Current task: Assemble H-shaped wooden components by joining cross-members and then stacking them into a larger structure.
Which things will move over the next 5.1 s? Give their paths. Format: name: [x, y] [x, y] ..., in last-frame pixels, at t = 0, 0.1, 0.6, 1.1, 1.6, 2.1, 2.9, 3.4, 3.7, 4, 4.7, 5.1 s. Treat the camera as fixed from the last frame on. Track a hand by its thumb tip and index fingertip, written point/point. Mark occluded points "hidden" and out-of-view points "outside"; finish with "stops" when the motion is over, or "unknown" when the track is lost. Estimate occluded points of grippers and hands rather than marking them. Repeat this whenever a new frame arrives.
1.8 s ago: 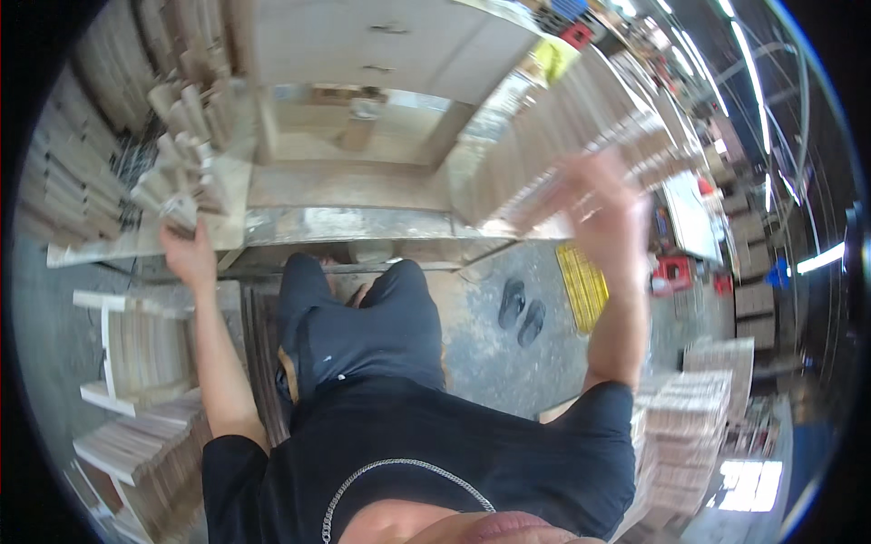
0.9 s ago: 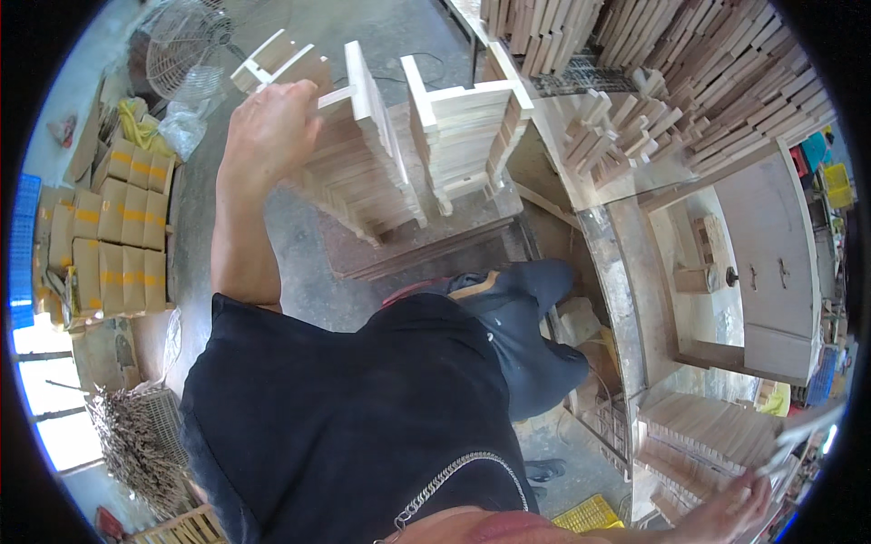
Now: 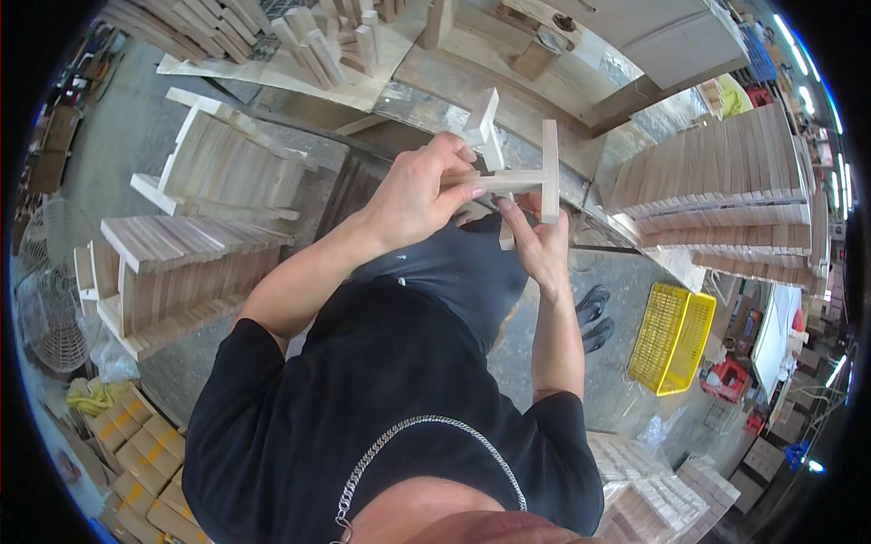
H-shaped wooden piece: [490, 150] [498, 153] [501, 145] [506, 115] [548, 60] [557, 62] [438, 115] outside [312, 22] [331, 30] stops
H-shaped wooden piece: [506, 180] [513, 179] [508, 147] [508, 116] [534, 49] [544, 48] [419, 90] outside [320, 20] [334, 32] stops
left hand: [476, 188]/[466, 159] [485, 186]/[471, 156] [493, 154]/[484, 140] [499, 119]/[494, 118] [518, 62]/[502, 54] [532, 52]/[514, 44] [404, 76]/[419, 93] [350, 70]/[320, 63] [353, 78]/[319, 65] [369, 69]/[314, 55] [343, 82]/[302, 70] [148, 212]/[126, 189]
right hand: [504, 203]/[505, 189] [507, 204]/[507, 192] [509, 175]/[503, 168] [520, 139]/[510, 141] [573, 69]/[552, 68] [577, 197]/[571, 203] [533, 138]/[525, 109] outside [382, 3]/[394, 1] outside [646, 159]/[649, 137] [803, 233]/[809, 217]

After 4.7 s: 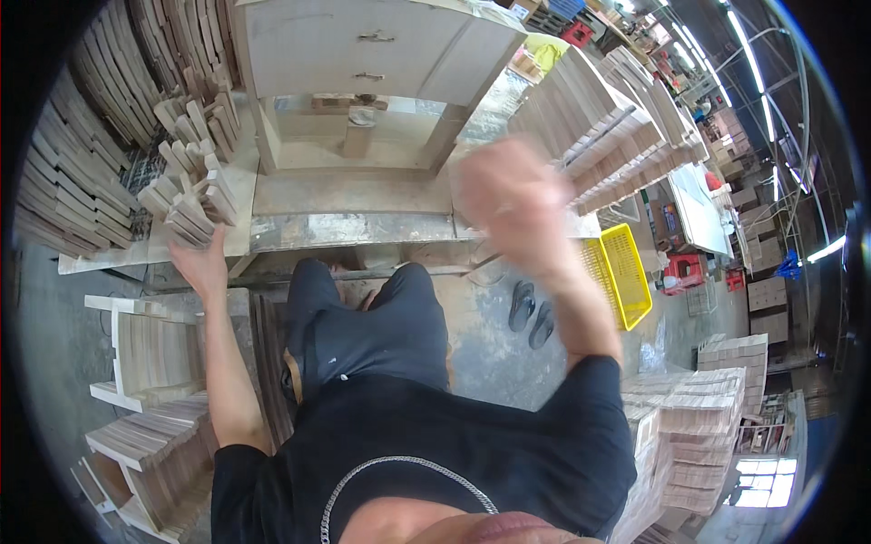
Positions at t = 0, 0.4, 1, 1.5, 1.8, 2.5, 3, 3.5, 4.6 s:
H-shaped wooden piece: hidden hidden [688, 147] [363, 245] [371, 239] [362, 217] [381, 135] [380, 131] [350, 236]
H-shaped wooden piece: [120, 487] [120, 487] hidden [386, 283] [398, 259] [367, 217] [373, 133] [367, 125] [336, 213]
left hand: [220, 228]/[182, 229] [123, 409]/[97, 395] unknown
right hand: [479, 183]/[472, 165] [666, 131]/[665, 114] [657, 169]/[658, 140] [401, 285]/[398, 261] [404, 272]/[399, 257] [391, 231]/[384, 230] [402, 135]/[386, 140] [441, 182]/[436, 192] [402, 209]/[382, 196]

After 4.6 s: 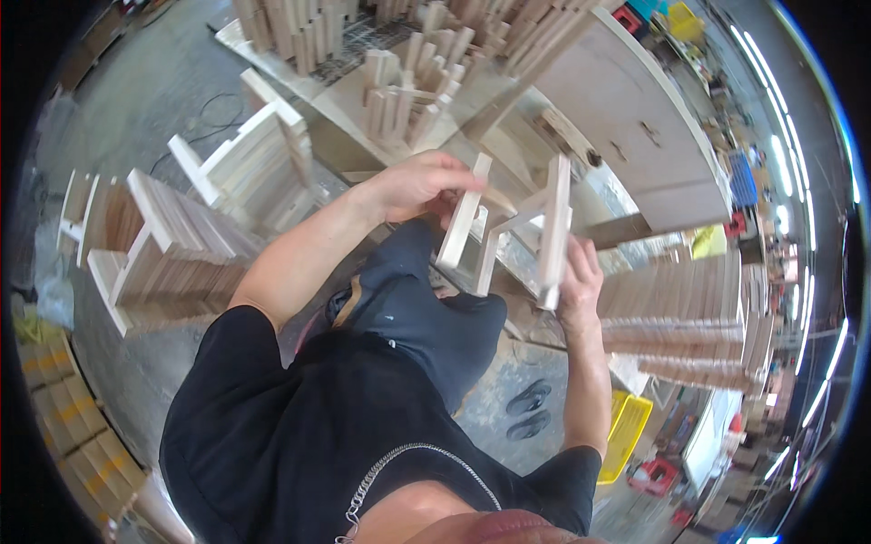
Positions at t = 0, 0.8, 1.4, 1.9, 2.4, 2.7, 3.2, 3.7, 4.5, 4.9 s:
H-shaped wooden piece: [514, 245] [431, 57] [411, 70] [412, 71] [402, 80] [400, 75] [402, 77] [398, 75] [396, 77] [394, 69]
H-shaped wooden piece: [510, 218] [445, 55] [427, 78] [428, 77] [421, 89] [418, 85] [417, 88] [408, 89] [411, 93] [400, 89]
left hand: [477, 180]/[480, 193] [402, 130]/[371, 100] [405, 133]/[369, 104] [418, 137]/[365, 100] [423, 133]/[364, 99] [418, 128]/[364, 98] [417, 135]/[363, 100] [411, 133]/[363, 103] [413, 138]/[363, 104] [402, 135]/[358, 106]
right hand: [551, 255]/[550, 235] [472, 53]/[471, 45] [454, 71]/[459, 68] [455, 50]/[468, 52] [458, 53]/[461, 75] [458, 50]/[466, 73] [460, 54]/[461, 77] [436, 51]/[430, 43] [457, 37]/[451, 35] [470, 143]/[469, 135]

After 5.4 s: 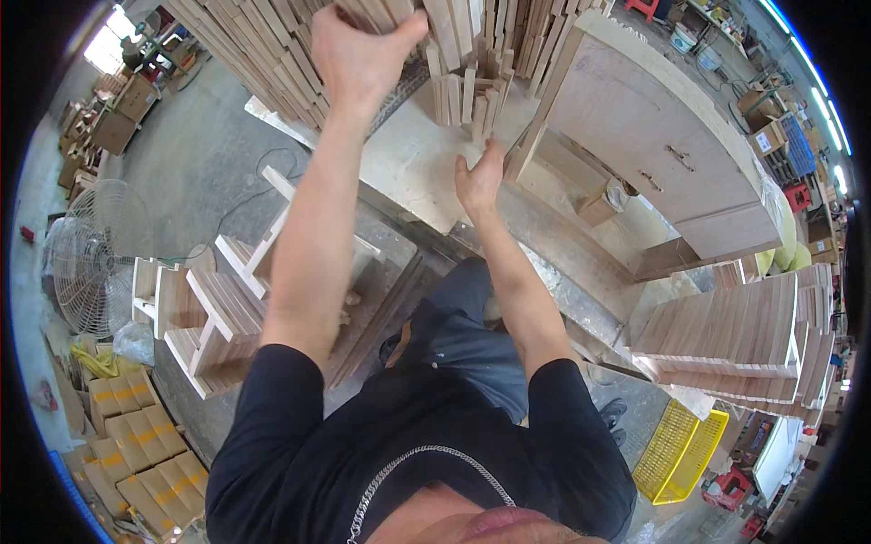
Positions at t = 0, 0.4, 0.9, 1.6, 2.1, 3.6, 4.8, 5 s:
stack of crossed wooden frames: [401, 16] [446, 5] [462, 16] [467, 28] [469, 39] [475, 31] [472, 39] [468, 39]
left hand: [418, 23]/[350, 15] [426, 11]/outside [422, 18]/outside [422, 23]/outside [417, 31]/[433, 10] [438, 33]/[454, 10] [421, 34]/[439, 23] [411, 35]/[434, 25]
right hand: [461, 157]/[494, 133] [471, 135]/[517, 112] [466, 125]/[510, 97] [475, 126]/[509, 96] [472, 122]/[506, 97] [482, 129]/[511, 102] [476, 128]/[507, 101] [474, 126]/[505, 101]

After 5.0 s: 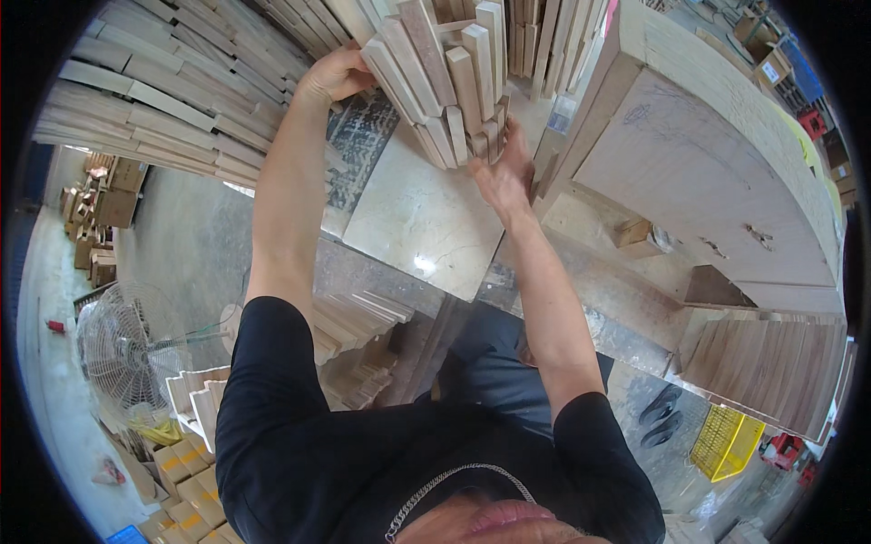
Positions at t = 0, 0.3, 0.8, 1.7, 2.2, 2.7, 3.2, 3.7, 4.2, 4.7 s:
left hand: [368, 64]/[393, 40] [369, 60]/[392, 41] [378, 60]/[399, 56] [395, 103]/[411, 70] [421, 133]/[418, 73] [431, 140]/[415, 77] [430, 142]/[417, 79] [425, 138]/[423, 88] [421, 139]/[418, 90] [435, 131]/[416, 82]
right hand: [477, 158]/[508, 116] [475, 159]/[507, 117] [470, 149]/[498, 117] [479, 150]/[504, 116] [481, 154]/[506, 113] [481, 152]/[507, 116] [475, 157]/[507, 119] [447, 165]/[470, 150] [454, 155]/[468, 152] [461, 161]/[471, 154]

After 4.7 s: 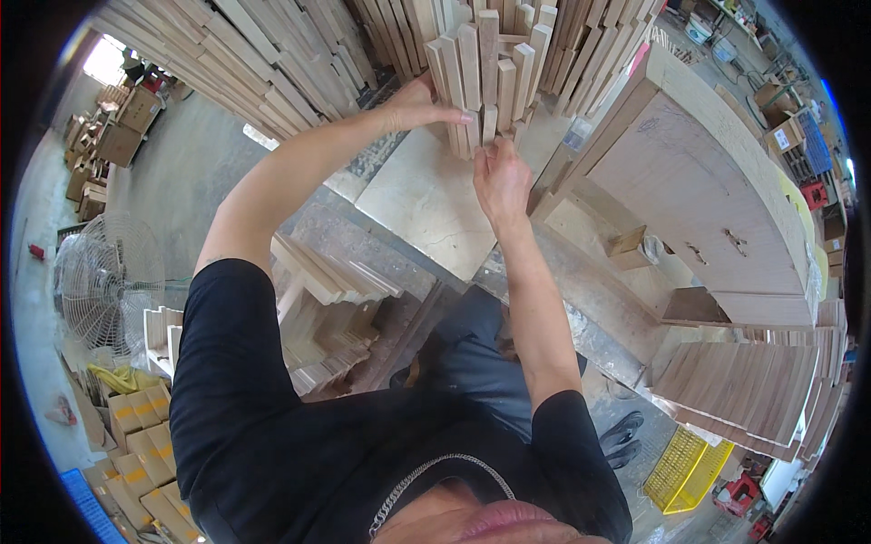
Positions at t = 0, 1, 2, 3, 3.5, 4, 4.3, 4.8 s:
stack of crossed wooden frames: [487, 61] [479, 76] [478, 72] [484, 70] [469, 64] [471, 68] [472, 69] [482, 70]
left hand: [465, 121]/[455, 75] [455, 115]/[455, 64] [443, 114]/[453, 86] [448, 93]/[457, 53] [422, 73]/[446, 58] [440, 36]/[470, 45] [426, 25]/[461, 33] [422, 32]/[459, 37]
right hand: [482, 152]/[492, 148] [537, 96]/[552, 84] [545, 88]/[533, 77] [539, 62]/[543, 50] [536, 70]/[536, 61] [542, 86]/[528, 74] [548, 84]/[540, 75] [532, 80]/[550, 68]

